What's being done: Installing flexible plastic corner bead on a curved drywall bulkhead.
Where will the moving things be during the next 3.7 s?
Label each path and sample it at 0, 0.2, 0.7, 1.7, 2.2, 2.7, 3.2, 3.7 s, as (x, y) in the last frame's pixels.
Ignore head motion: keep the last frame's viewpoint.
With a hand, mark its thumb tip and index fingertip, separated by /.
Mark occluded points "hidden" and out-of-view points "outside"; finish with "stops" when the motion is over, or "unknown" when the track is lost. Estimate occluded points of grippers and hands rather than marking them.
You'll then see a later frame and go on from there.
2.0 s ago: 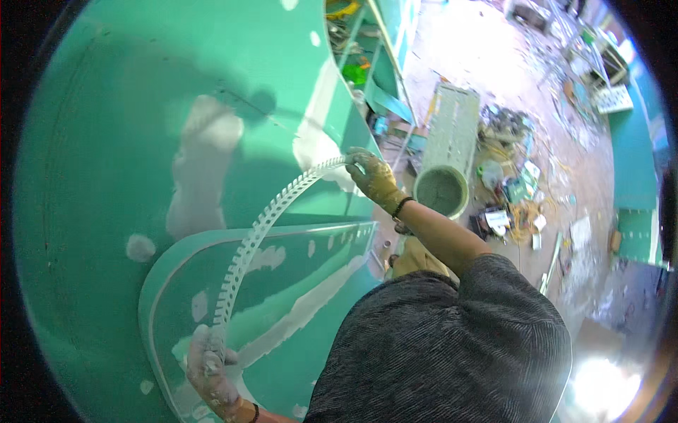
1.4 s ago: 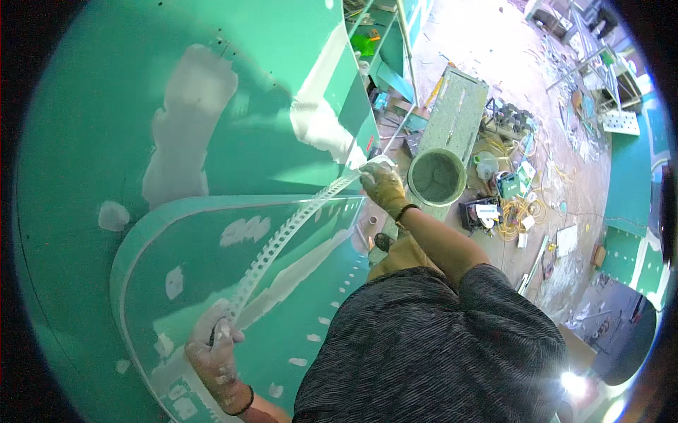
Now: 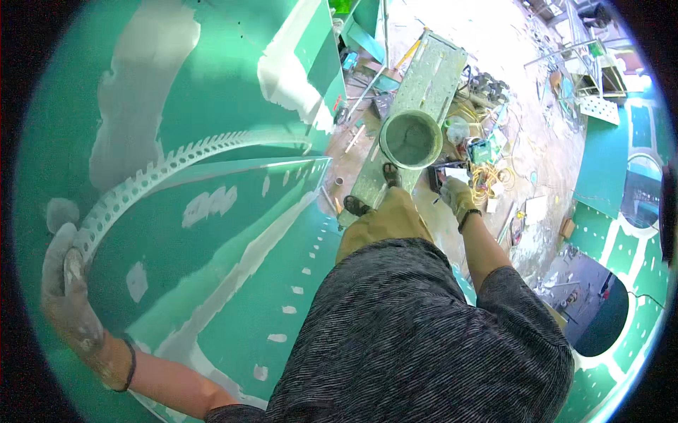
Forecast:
white notched plastic corner bead strip: (182, 159) (200, 149) (219, 146) (189, 170) (135, 218) (134, 194) (155, 127) (67, 150)
left hand: (67, 263)/(64, 233) (67, 271)/(63, 245) (70, 277)/(67, 262) (84, 271)/(77, 255) (90, 255)/(83, 234) (84, 233)/(80, 210) (79, 219)/(73, 194) unknown
right hand: (446, 174)/(445, 176) (445, 174)/(442, 178) (465, 160)/(463, 162) (464, 164)/(459, 167) (413, 114)/(410, 114) (275, 125)/(242, 92) (257, 133)/(241, 121) (300, 98)/(288, 84)

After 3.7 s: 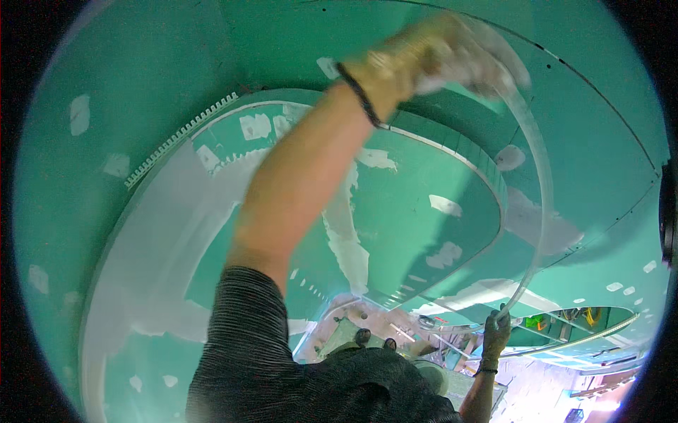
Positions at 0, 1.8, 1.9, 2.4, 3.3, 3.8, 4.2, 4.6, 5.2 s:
white notched plastic corner bead strip: (547, 196) (362, 84) (372, 89) (431, 112) (522, 198) (519, 234) (514, 238) (503, 240) (503, 240)
left hand: (506, 83)/(520, 84) (178, 103)/(171, 102) (185, 109)/(177, 105) (198, 111)/(190, 110) (177, 92)/(185, 96) (335, 90)/(335, 78) (409, 113)/(409, 100) (422, 137)/(425, 120) (466, 300)/(483, 314)
right hand: (492, 317)/(501, 308) (520, 194)/(521, 184) (518, 192)/(519, 181) (515, 181)/(506, 161) (506, 180)/(500, 160) (500, 184)/(496, 181) (497, 202)/(493, 184) (546, 251)/(546, 235) (406, 416)/(402, 417)

